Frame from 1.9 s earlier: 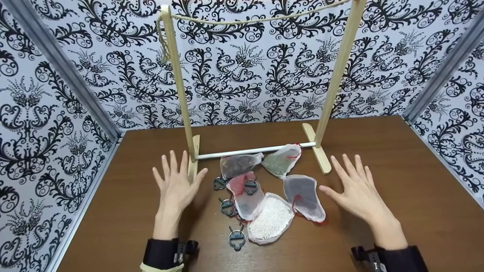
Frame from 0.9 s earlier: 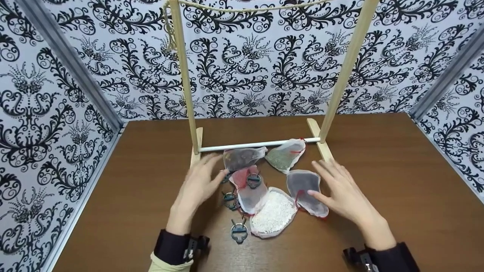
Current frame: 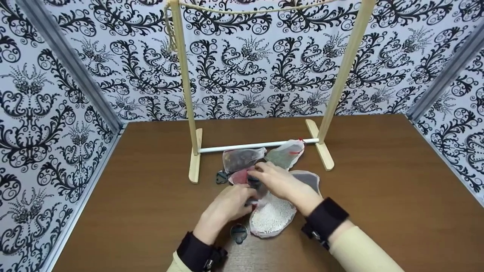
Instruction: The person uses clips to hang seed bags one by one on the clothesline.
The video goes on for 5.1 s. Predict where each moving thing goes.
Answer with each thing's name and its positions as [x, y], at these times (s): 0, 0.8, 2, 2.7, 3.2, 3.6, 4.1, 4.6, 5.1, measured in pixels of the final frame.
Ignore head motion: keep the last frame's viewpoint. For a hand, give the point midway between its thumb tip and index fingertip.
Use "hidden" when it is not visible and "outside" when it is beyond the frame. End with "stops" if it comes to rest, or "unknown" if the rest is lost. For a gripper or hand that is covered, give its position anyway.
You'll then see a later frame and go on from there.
mesh bag of red seeds: [245, 182] [249, 181] [246, 155] [223, 91] [213, 55] [222, 51] [229, 57] [231, 60] [231, 60]
dark green clip: [254, 181] [265, 177] [276, 142] [255, 81] [240, 14] [235, 22] [234, 33] [233, 29] [233, 29]
left hand: [255, 205] [249, 197] [244, 148] [217, 78] [204, 44] [211, 40] [218, 48] [223, 82] [252, 187]
right hand: [258, 178] [272, 171] [283, 143] [267, 82] [251, 13] [240, 14] [241, 31] [258, 85] [270, 198]

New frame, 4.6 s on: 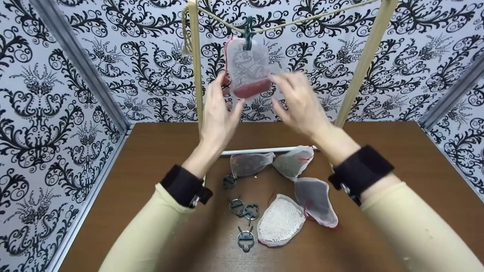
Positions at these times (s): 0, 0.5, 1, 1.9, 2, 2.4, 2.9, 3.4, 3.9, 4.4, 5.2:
mesh bag of white seeds: [281, 221] [281, 221] [273, 208] [274, 205] [274, 205] [274, 207] [276, 211] [284, 204] [284, 195] [268, 187] [261, 185]
dark green clip: [252, 212] [252, 212] [249, 207] [245, 197] [244, 196] [262, 188] [284, 192] [302, 184] [303, 182] [303, 181] [304, 185]
dark green clip: [246, 240] [246, 240] [251, 228] [245, 213] stops
left hand: [236, 88] [261, 195] [255, 213] [249, 204] [248, 200] [267, 189] [285, 194] [275, 219] [268, 190] [259, 174] [261, 176]
right hand: [272, 92] [279, 207] [278, 218] [282, 206] [282, 205] [280, 200] [291, 194] [309, 187] stops

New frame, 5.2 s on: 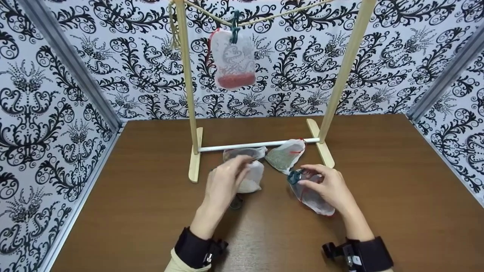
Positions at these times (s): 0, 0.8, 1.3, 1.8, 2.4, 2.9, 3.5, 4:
mesh bag of white seeds: [252, 177] [253, 177] [253, 173] [257, 147] [265, 92] [263, 64] [270, 60] [280, 67]
dark green clip: [295, 177] [293, 177] [291, 160] [293, 106] [292, 41] [285, 14] [280, 30] [280, 30]
left hand: [253, 168] [248, 171] [257, 164] [263, 130] [266, 70] [255, 38] [267, 35] [272, 64]
right hand: [302, 177] [302, 178] [299, 160] [300, 108] [298, 39] [290, 9] [285, 26] [293, 59]

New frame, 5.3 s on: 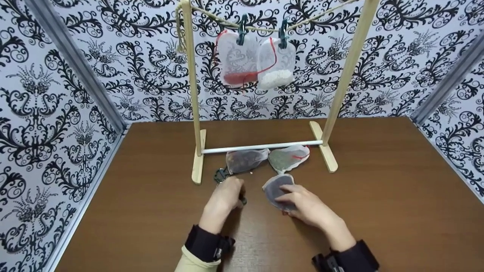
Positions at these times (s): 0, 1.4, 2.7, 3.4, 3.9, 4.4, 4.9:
mesh bag of dark gray seeds: [280, 191] [284, 201] [288, 190] [286, 188] [282, 186] [291, 151] [301, 110]
dark green clip: [242, 200] [280, 180] [306, 175] [308, 174] [310, 168] [321, 137] [337, 79]
left hand: [242, 203] [278, 180] [286, 197] [286, 184] [286, 178] [291, 145] [299, 100]
right hand: [282, 209] [291, 183] [316, 175] [315, 174] [320, 167] [333, 137] [349, 79]

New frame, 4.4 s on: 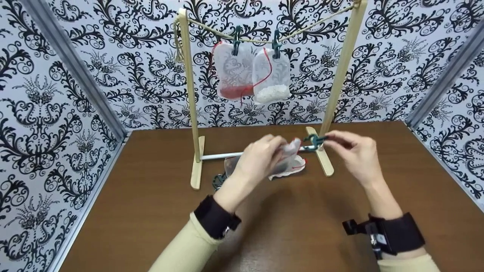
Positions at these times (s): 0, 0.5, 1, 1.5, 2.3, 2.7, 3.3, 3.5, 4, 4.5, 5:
mesh bag of dark gray seeds: [286, 156] [295, 115] [294, 72] [297, 67] [295, 70] [295, 71] [295, 68] [293, 72] stops
mesh bag of brown seeds: [232, 165] [232, 165] [232, 165] [232, 165] [232, 165] [232, 165] [232, 165] [232, 165] [232, 165] [242, 161] [244, 173]
dark green clip: [315, 141] [327, 86] [321, 37] [317, 29] [308, 40] [308, 41] [299, 39] stops
left hand: [286, 150] [293, 106] [295, 63] [289, 59] [287, 50] [291, 54] [289, 84] [280, 106] [238, 172] [228, 192] [226, 187]
right hand: [326, 141] [338, 85] [333, 35] [326, 21] [312, 36] [311, 40] [321, 71] [311, 102] [271, 169] [257, 187] [253, 201]

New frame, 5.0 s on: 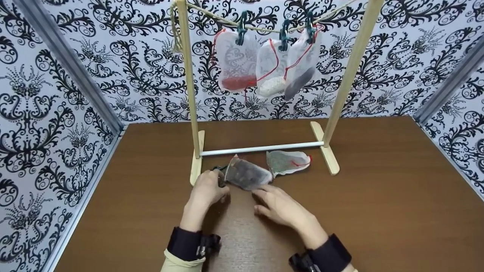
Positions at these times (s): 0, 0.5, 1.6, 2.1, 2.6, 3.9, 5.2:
mesh bag of brown seeds: [247, 175] [256, 180] [240, 169] [245, 172] [255, 166] [204, 99] [218, 68]
dark green clip: [222, 181] [244, 177] [273, 180] [281, 176] [284, 169] [250, 64] [224, 29]
left hand: [227, 185] [254, 177] [266, 186] [263, 197] [260, 173] [200, 80] [211, 42]
right hand: [255, 201] [261, 188] [283, 180] [292, 176] [294, 172] [263, 65] [232, 28]

